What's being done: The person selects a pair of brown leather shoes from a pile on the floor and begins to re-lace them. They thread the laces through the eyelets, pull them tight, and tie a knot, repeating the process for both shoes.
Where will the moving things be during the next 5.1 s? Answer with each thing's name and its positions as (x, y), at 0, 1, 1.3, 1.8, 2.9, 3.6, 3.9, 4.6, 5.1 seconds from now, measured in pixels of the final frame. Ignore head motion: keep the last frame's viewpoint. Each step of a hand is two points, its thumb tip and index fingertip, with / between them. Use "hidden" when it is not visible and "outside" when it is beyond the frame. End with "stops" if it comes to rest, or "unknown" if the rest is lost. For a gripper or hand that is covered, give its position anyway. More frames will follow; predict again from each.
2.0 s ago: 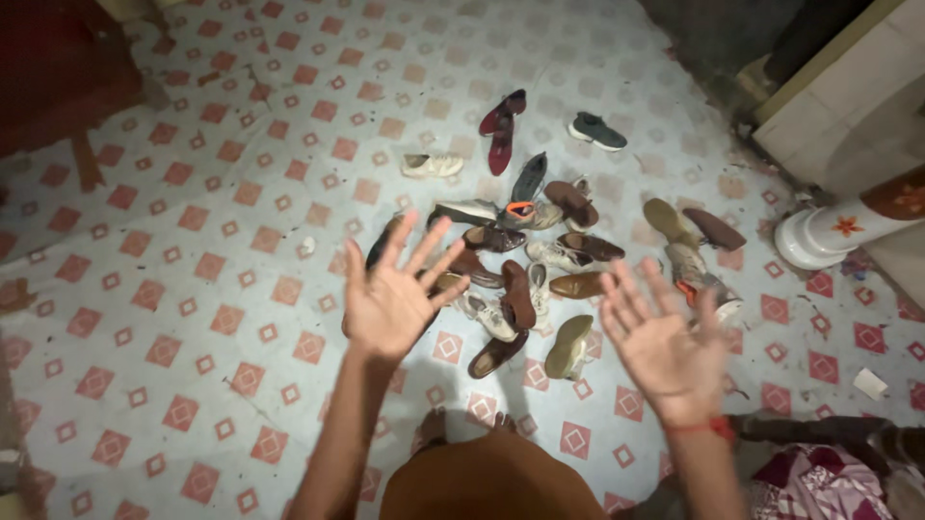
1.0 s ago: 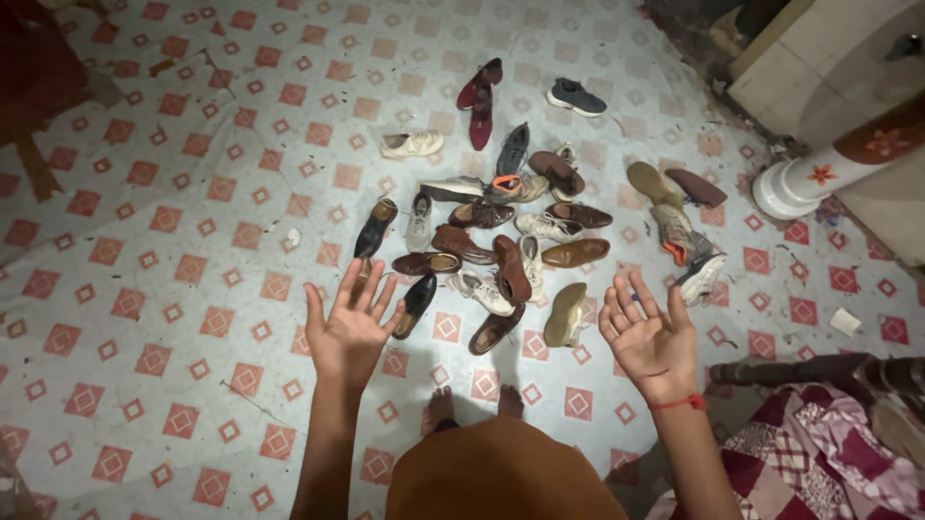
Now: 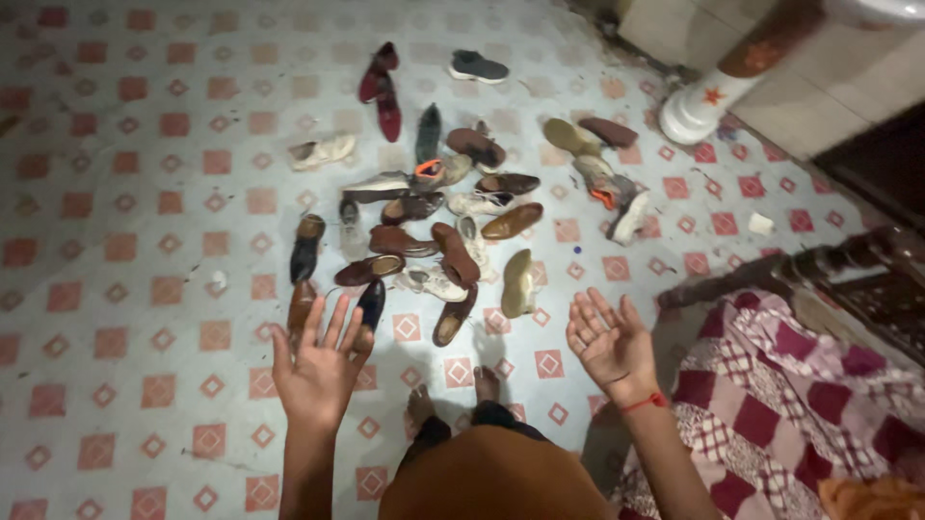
dark brown leather dress shoe: (454, 318) (454, 318) (454, 318) (475, 300) (447, 359) (449, 355) (432, 356) (446, 392) (464, 413)
dark brown leather dress shoe: (369, 270) (369, 270) (369, 270) (369, 270) (369, 270) (369, 270) (369, 270) (387, 257) (389, 292)
white lace-up sneaker: (432, 283) (432, 283) (432, 283) (432, 283) (432, 283) (432, 283) (432, 283) (432, 283) (431, 337)
left hand: (271, 329)/(322, 297) (460, 323)/(455, 324) (458, 320)/(457, 319) (476, 300)/(478, 295) (472, 325)/(475, 319) (370, 303)/(364, 299) (327, 290)/(323, 285) (392, 289)/(396, 285) (413, 325)/(420, 320)
right hand: (626, 297)/(591, 292) (547, 356)/(536, 354) (512, 345)/(507, 340) (486, 317)/(489, 315) (468, 350)/(474, 347) (481, 351)/(483, 347) (464, 345)/(465, 342) (479, 390)/(481, 386) (492, 408)/(493, 405)

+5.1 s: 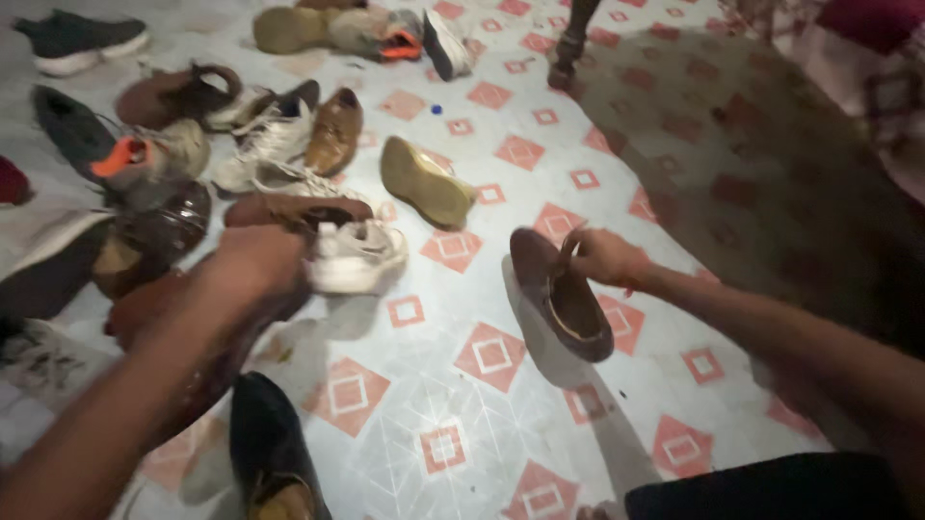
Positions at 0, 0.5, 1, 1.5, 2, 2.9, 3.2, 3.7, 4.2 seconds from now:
dark brown leather dress shoe: (561, 293) (528, 318) (550, 354) (597, 341) (595, 298) (624, 332) (585, 321) (603, 331) (622, 337)
dark brown leather dress shoe: (231, 347) (466, 257) (494, 274) (490, 287) (489, 293) (489, 303) (500, 339) (502, 353) (503, 352)
white lace-up sneaker: (354, 257) (414, 311) stops
thin dark brown shoelace: hidden hidden hidden hidden hidden (521, 274) (524, 292) (531, 326) (516, 334)
left hand: (295, 273)/(300, 257) (485, 257)/(489, 255) (495, 287)/(503, 274) (507, 318)/(493, 297) (504, 319)/(494, 302) (489, 317)/(476, 289) (487, 347)/(489, 322) (520, 333)/(519, 327) (517, 333)/(510, 326)
right hand: (571, 264)/(565, 265) (538, 277)/(541, 264) (571, 327)/(575, 317) (630, 363)/(630, 360) (615, 317)/(608, 319) (611, 341)/(632, 329) (618, 312)/(614, 300) (562, 325)/(558, 310) (522, 338)/(521, 326)

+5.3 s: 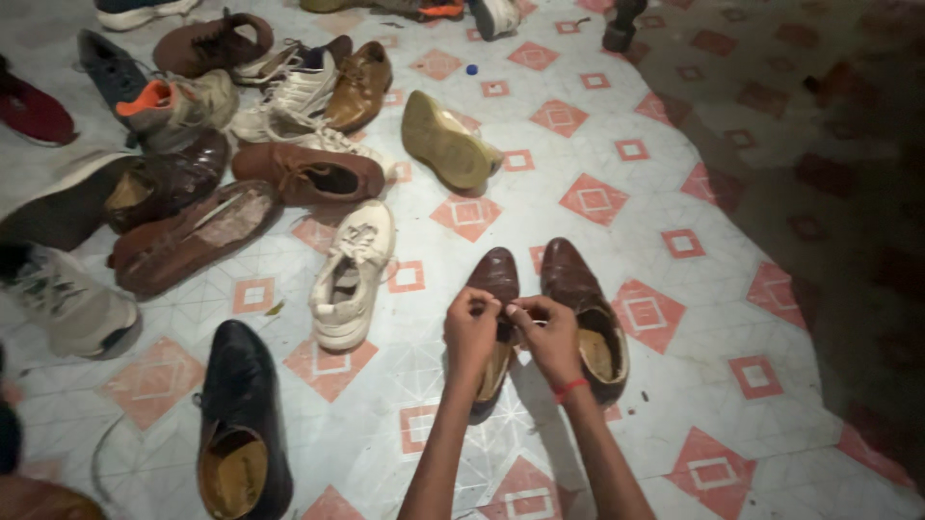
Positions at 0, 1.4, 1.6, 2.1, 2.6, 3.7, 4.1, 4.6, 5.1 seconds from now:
thin dark brown shoelace: (504, 308) (553, 320) (531, 328) (501, 319) (521, 309) (493, 324) (481, 316) (477, 307) (491, 309)
left hand: (496, 302)/(492, 301) (506, 307)/(503, 301) (500, 314)/(500, 300) (492, 314)/(490, 294) (457, 299)/(456, 287) (461, 327)/(461, 301) (457, 319)/(460, 296) (479, 316)/(471, 314) (462, 306)/(461, 302)
right hand: (509, 309)/(510, 307) (589, 272)/(581, 261) (552, 295)/(547, 284) (509, 326)/(511, 316) (543, 301)/(540, 300) (515, 348)/(512, 316) (490, 353)/(494, 329) (496, 311)/(503, 298) (503, 308)/(499, 307)

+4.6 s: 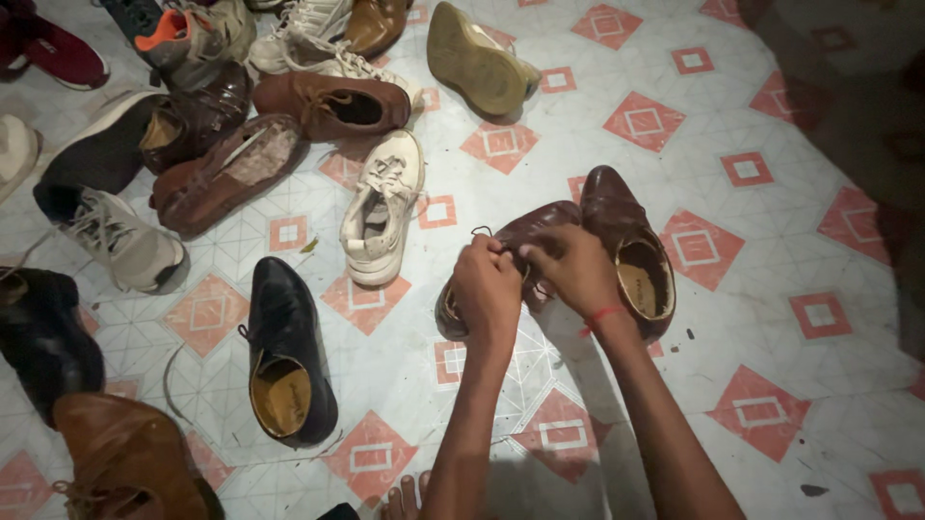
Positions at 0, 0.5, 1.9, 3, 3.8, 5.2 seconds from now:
dark brown leather dress shoe: (513, 264) (514, 266) (521, 267) (522, 276) stops
thin dark brown shoelace: (506, 246) (521, 248) (548, 276) (549, 253) (544, 249) (532, 252)
left hand: (508, 255)/(499, 253) (490, 245)/(489, 240) (498, 249)/(505, 240) (513, 255)/(521, 251) (518, 234)/(516, 237) (538, 279)/(487, 258)
right hand: (526, 250)/(535, 237) (533, 247)/(529, 247) (592, 194)/(590, 189) (548, 278)/(573, 239) (551, 264)/(567, 239) (542, 267)/(552, 248)

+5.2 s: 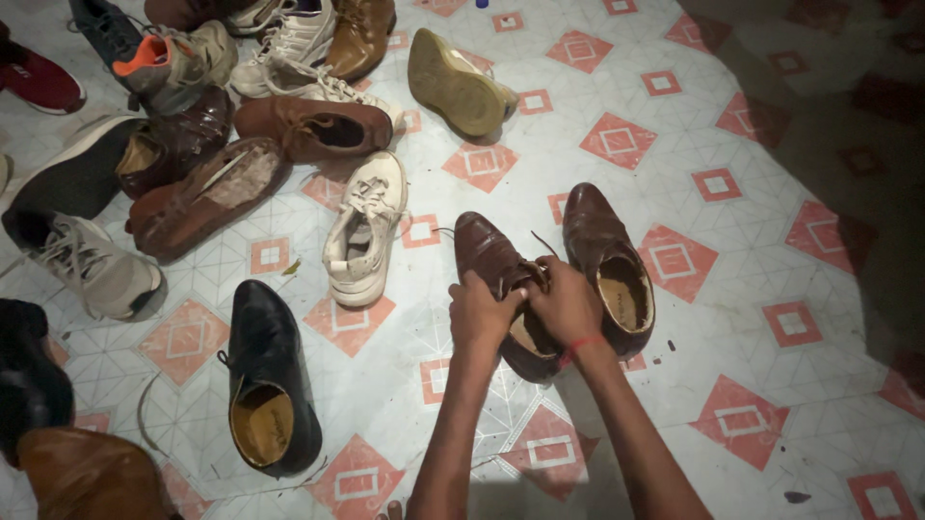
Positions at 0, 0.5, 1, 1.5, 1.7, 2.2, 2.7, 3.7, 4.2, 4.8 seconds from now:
dark brown leather dress shoe: (507, 295) (496, 289) (486, 299) (483, 299) (478, 297) (482, 299) (496, 294) (492, 300) (489, 299) (497, 306)
thin dark brown shoelace: (517, 270) (495, 278) (488, 282) (472, 279) (470, 282) (493, 266) (496, 286) (517, 285) (494, 277) (502, 284)
left hand: (524, 296)/(473, 277) (464, 291)/(462, 272) (468, 293)/(461, 279) (468, 291)/(456, 269) (456, 288)/(447, 259) (458, 293)/(460, 270) (466, 282)/(475, 267) (464, 295)/(482, 269) (466, 280)/(479, 270) (463, 249)/(469, 247)
right hand: (528, 284)/(536, 266) (526, 291)/(525, 276) (510, 297)/(541, 259) (474, 294)/(469, 283) (482, 287)/(487, 285) (535, 252)/(529, 263) (535, 302)/(541, 311) (553, 247)/(565, 228) (483, 290)/(527, 268) (521, 321)/(541, 305)

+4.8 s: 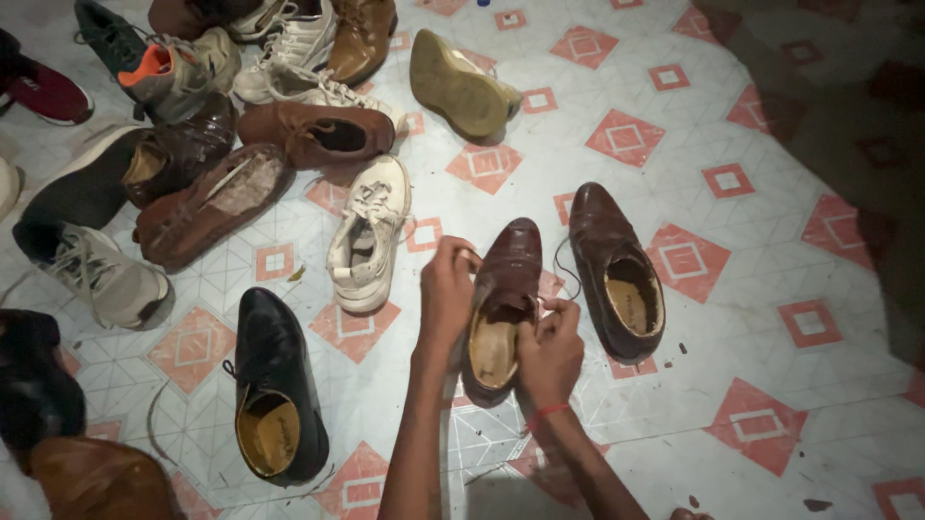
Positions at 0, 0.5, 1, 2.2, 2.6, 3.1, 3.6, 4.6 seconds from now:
dark brown leather dress shoe: (616, 272) (616, 272) (616, 272) (616, 272) (616, 272) (616, 272) (603, 283) (564, 314)
dark brown leather dress shoe: (502, 309) (514, 314) (517, 313) (513, 324) (511, 327) (511, 327) (514, 326) (472, 288)
thin dark brown shoelace: (506, 287) (442, 239) (405, 239) (483, 266) (477, 211) (434, 213) (437, 260) (437, 260)
left hand: (466, 253)/(472, 251) (393, 203)/(403, 203) (337, 188)/(339, 178) (490, 190)/(496, 184) (452, 192)/(452, 183) (431, 230)/(409, 205) (543, 272)/(524, 251) (496, 274)/(497, 251)
right hand: (526, 324)/(546, 307) (545, 317)/(559, 302) (551, 313)/(563, 302) (484, 306)/(484, 279) (506, 262)/(497, 269) (471, 235)/(471, 220) (619, 256)/(651, 237) (568, 307)/(588, 280)

